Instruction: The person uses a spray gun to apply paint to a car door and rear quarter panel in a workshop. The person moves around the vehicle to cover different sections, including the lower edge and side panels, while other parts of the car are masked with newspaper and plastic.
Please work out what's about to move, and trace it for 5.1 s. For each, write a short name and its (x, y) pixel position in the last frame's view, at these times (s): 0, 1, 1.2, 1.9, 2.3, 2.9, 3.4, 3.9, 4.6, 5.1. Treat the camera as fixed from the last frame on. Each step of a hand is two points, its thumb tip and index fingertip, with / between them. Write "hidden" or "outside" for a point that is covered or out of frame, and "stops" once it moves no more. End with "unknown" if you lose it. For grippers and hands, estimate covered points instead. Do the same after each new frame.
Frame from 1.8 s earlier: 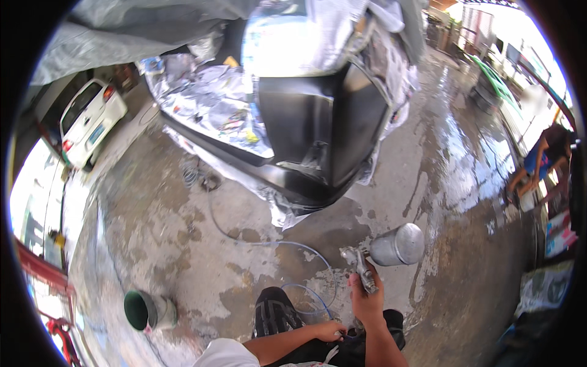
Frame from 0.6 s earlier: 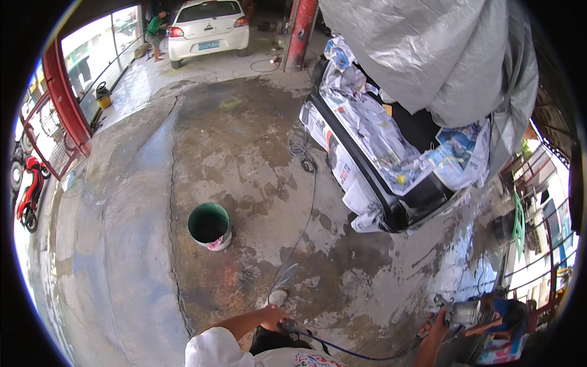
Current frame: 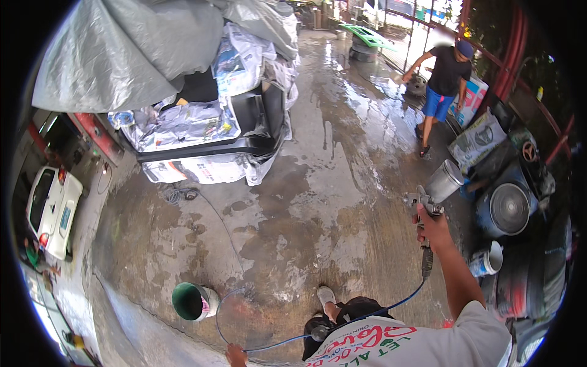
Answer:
metal spray gun with paint cup: (433, 195) (417, 288) (438, 291) (463, 184) (424, 129) (396, 80) (363, 50) (367, 43) (347, 24) (352, 24)
blue air hose: (303, 337) (414, 358) (427, 355) (434, 272) (415, 224) (384, 146) (365, 104) (336, 76) (330, 42) (345, 39)
left hand: (242, 351)/(241, 349) outside outside (428, 299)/(425, 301) (411, 263)/(410, 267) (363, 168)/(362, 172) (345, 111)/(344, 114) (330, 80)/(328, 82) (331, 45)/(332, 46) (335, 36)/(336, 36)
right hand: (419, 206)/(417, 209) (420, 300)/(415, 302) (440, 306)/(435, 305) (466, 197)/(459, 193) (427, 136)/(422, 137) (394, 84)/(395, 87) (362, 52)/(362, 55) (364, 44)/(365, 47) (346, 25)/(346, 26) (350, 24)/(350, 25)

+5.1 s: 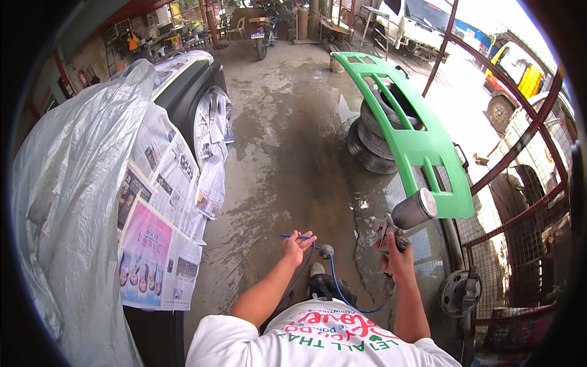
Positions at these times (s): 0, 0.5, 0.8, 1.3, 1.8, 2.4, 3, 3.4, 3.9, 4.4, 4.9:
metal spray gun with paint cup: (398, 223) (316, 69) (292, 50) (263, 62) (236, 64) (238, 70) (225, 86) (229, 75) (245, 66) (242, 64) (229, 76)
blue air hose: (334, 275) (311, 141) (297, 108) (259, 136) (257, 120) (246, 121) (248, 146) (247, 144) (246, 112) (244, 110) (249, 130)
left hand: (295, 228)/(300, 231) (271, 120)/(277, 120) (270, 94)/(275, 96) (252, 144)/(254, 149) (263, 124)/(265, 129) (254, 124)/(258, 129) (253, 152)/(257, 157) (256, 156)/(256, 158) (247, 116)/(251, 122) (251, 113)/(254, 119) (252, 136)/(258, 142)
right hand: (390, 230)/(383, 232) (313, 73)/(311, 81) (290, 54)/(290, 59) (260, 63)/(261, 69) (238, 64)/(239, 67) (235, 73)/(235, 76) (226, 90)/(224, 91) (227, 79)/(230, 81) (239, 69)/(242, 72) (237, 66)/(239, 70) (228, 80)/(228, 82)

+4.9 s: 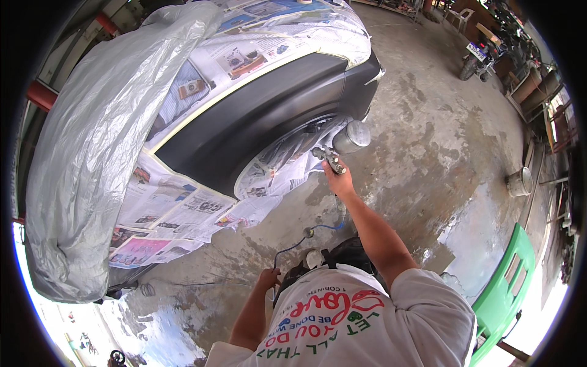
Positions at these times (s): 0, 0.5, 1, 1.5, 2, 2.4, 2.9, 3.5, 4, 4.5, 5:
metal spray gun with paint cup: (338, 150) (315, 157) (391, 114) (399, 101) (338, 139) (291, 163) (376, 110) (400, 95) (358, 165) (338, 182) (304, 205)
blue air hose: (294, 245) (292, 256) (319, 217) (323, 204) (306, 241) (289, 257) (314, 228) (323, 212) (299, 246) (315, 250) (230, 302)
left hand: (278, 268)/(280, 275) (270, 275)/(274, 281) (296, 244)/(296, 250) (307, 236)/(307, 243) (286, 262)/(287, 269) (273, 282)/(273, 285) (296, 258)/(294, 262) (302, 246)/(302, 252) (285, 281)/(278, 284) (279, 302)/(279, 300) (274, 301)/(273, 297)
right hand: (322, 163)/(325, 160) (300, 170)/(303, 173) (377, 118)/(379, 124) (388, 102)/(388, 110) (322, 150)/(325, 157) (283, 174)/(286, 181) (363, 116)/(364, 125) (387, 95)/(385, 98) (343, 171)/(342, 177) (320, 185)/(321, 189) (291, 218)/(290, 212)

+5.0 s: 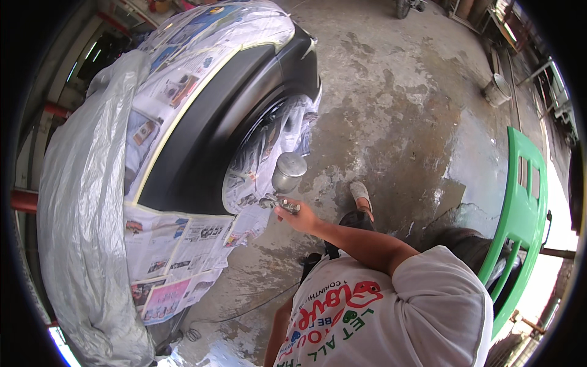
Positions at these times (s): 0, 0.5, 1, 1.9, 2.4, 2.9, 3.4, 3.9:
metal spray gun with paint cup: (285, 190) (347, 147) (361, 117) (375, 74) (352, 79) (355, 91) (353, 89) (356, 68)
blue air hose: (252, 308) (232, 280) (267, 249) (350, 139) (356, 136) (361, 141) (360, 138) (361, 137)
left hand: (303, 295)/(302, 291) (366, 257)/(378, 242) (400, 214)/(415, 209) (398, 109)/(391, 108) (363, 103)/(364, 103) (368, 109)/(367, 109) (370, 107)/(366, 105) (374, 108)/(369, 103)
right hand: (277, 207)/(276, 202) (337, 156)/(335, 157) (360, 129)/(355, 129) (383, 84)/(372, 79) (358, 87)/(349, 85) (359, 102)/(352, 95) (358, 99)/(351, 91) (354, 78)/(351, 71)

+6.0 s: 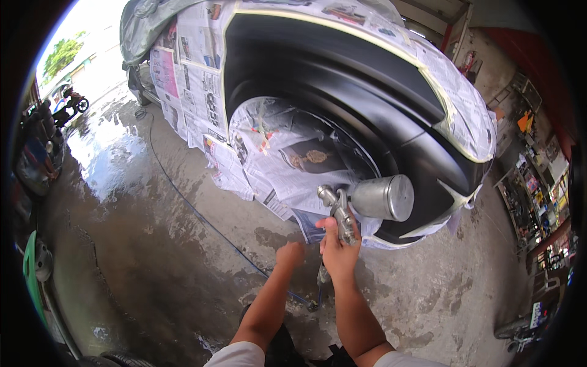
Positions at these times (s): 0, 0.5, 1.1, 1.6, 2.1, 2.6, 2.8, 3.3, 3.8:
metal spray gun with paint cup: (354, 202) (225, 259) (103, 118) (217, 96) (131, 77) (91, 85) (95, 83) (91, 84) (98, 73)
blue air hose: (252, 263) (140, 267) (80, 110) (106, 142) (98, 110) (87, 87) (84, 87) (90, 80) (89, 83)
left hand: (302, 250)/(300, 250) outside (94, 250)/(102, 254) (93, 261)/(96, 262) (83, 162)/(85, 167) (84, 95)/(85, 98) (92, 94)/(93, 95) (88, 92)/(88, 93) (97, 86)/(99, 86)
right hand: (330, 217)/(338, 203) (187, 296)/(207, 275) (77, 131)/(95, 128) (204, 91)/(208, 102) (123, 81)/(126, 85) (85, 91)/(90, 88) (88, 89)/(93, 86) (88, 87)/(89, 86) (94, 76)/(97, 77)

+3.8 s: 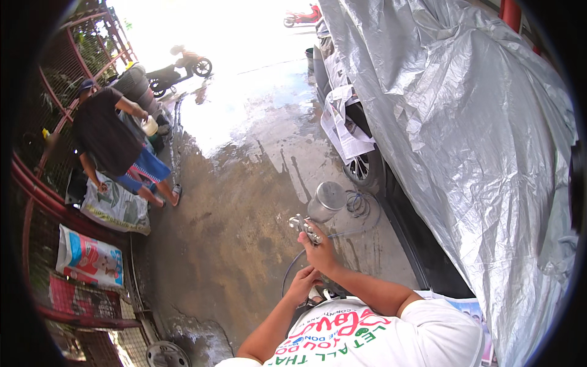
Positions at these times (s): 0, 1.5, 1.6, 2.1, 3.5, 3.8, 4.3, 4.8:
metal spray gun with paint cup: (315, 218) (243, 75) (244, 72) (233, 60) (286, 31) (307, 22) (336, 17) (360, 15)
blue air hose: (289, 268) (292, 82) (293, 81) (291, 65) (287, 38) (292, 30) (318, 24) (341, 30)
left hand: (317, 271)/(324, 267) (243, 81)/(242, 83) (243, 78)/(242, 79) (231, 66)/(230, 67) (285, 35)/(286, 35) (298, 28)/(302, 27) (325, 23)/(324, 24) (344, 29)/(345, 32)
right hand: (301, 236)/(306, 223) (236, 78)/(242, 77) (236, 75)/(242, 74) (229, 61)/(232, 63) (281, 31)/(285, 33) (301, 21)/(306, 23) (331, 15)/(336, 18) (356, 14)/(360, 15)

